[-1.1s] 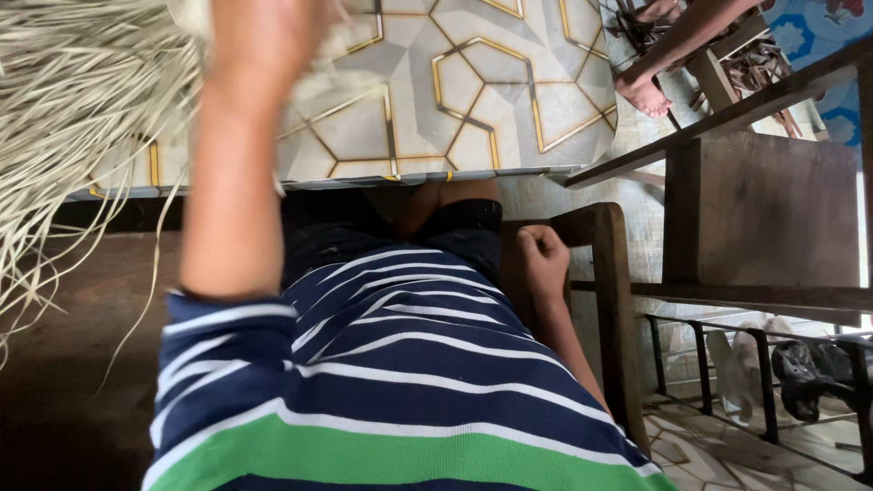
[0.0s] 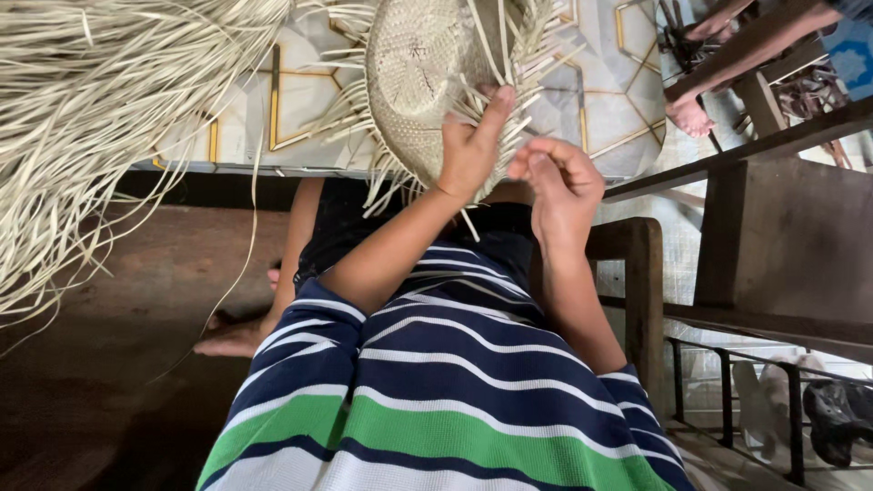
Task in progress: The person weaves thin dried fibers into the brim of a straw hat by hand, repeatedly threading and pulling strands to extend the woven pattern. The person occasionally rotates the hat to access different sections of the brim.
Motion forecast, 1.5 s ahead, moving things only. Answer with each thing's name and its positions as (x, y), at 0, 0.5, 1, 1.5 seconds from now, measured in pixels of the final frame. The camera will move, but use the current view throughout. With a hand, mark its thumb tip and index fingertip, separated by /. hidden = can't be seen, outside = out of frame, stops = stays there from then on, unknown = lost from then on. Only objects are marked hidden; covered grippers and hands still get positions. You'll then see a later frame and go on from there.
left hand: (505, 93)/(511, 103) (504, 96)/(508, 107) (511, 106)/(512, 126) (514, 113)/(515, 131)
right hand: (535, 154)/(534, 142) outside/(585, 482) (526, 160)/(535, 143) (515, 163)/(529, 154)

